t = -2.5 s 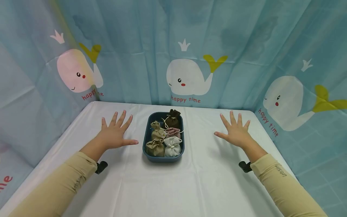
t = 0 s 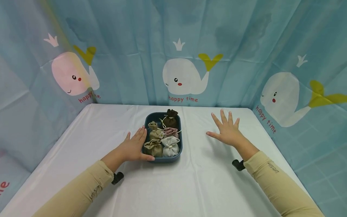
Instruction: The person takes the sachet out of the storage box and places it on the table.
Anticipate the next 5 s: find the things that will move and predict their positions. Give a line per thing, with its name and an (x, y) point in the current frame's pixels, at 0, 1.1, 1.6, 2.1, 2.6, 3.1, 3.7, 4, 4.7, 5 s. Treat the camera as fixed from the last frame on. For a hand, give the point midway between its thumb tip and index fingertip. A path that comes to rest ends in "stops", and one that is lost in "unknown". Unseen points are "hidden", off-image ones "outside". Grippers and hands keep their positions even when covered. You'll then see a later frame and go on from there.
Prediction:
white patterned sachet: (170, 147) (170, 147) (170, 147) (170, 147) (170, 148) (169, 149) (169, 149) (170, 147) (173, 139) (175, 137)
right hand: (207, 124) (186, 122) (177, 130) (169, 138) (166, 144) (168, 147) (168, 146) (168, 142) (173, 132) (176, 130)

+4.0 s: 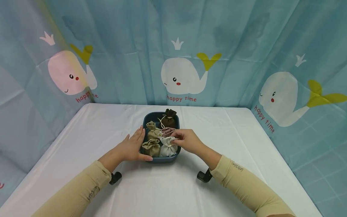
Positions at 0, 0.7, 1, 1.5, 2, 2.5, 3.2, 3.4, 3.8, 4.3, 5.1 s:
white patterned sachet: (168, 147) (171, 139) (173, 138) (182, 133) (192, 127) (197, 127) (194, 130) stops
right hand: (166, 142) (171, 132) (175, 130) (184, 125) (195, 121) (198, 121) (195, 124) (195, 125) (195, 124) (195, 122) (195, 116)

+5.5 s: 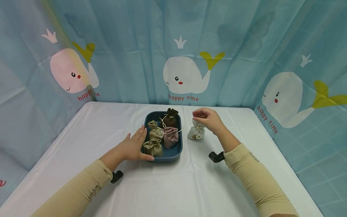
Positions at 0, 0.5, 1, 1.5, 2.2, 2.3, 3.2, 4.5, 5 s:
plain khaki sachet: (154, 148) (154, 148) (154, 148) (154, 148) (154, 148) (154, 148) (154, 149) (158, 136) (163, 130)
right hand: (190, 116) (175, 122) (161, 130) (154, 135) (148, 146) (148, 147) (150, 146) (157, 128) (164, 120)

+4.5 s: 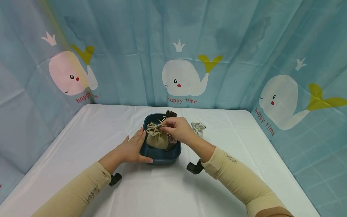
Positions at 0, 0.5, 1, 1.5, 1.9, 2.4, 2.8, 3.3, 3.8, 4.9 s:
plain khaki sachet: (157, 138) (162, 131) (171, 126) (182, 124) (194, 121) (207, 119) (214, 120) (214, 124) (211, 127) (210, 132)
right hand: (157, 130) (163, 122) (173, 116) (185, 115) (197, 112) (211, 110) (218, 111) (217, 117) (213, 120) (210, 126)

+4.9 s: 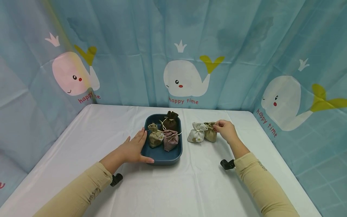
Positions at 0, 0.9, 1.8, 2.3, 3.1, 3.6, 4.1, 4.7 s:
right hand: (211, 126) (213, 121) (201, 115) (189, 120) (173, 131) (168, 135) stops

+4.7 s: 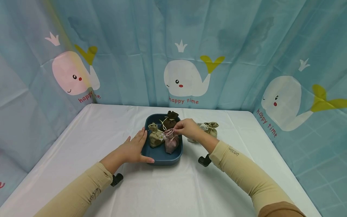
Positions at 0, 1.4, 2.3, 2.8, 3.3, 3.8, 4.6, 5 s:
pink sachet: (171, 141) (185, 124) (211, 114) (224, 113) (232, 115) (230, 122) (225, 129) (225, 131)
right hand: (170, 133) (187, 112) (216, 102) (230, 101) (238, 104) (236, 112) (229, 120) (228, 123)

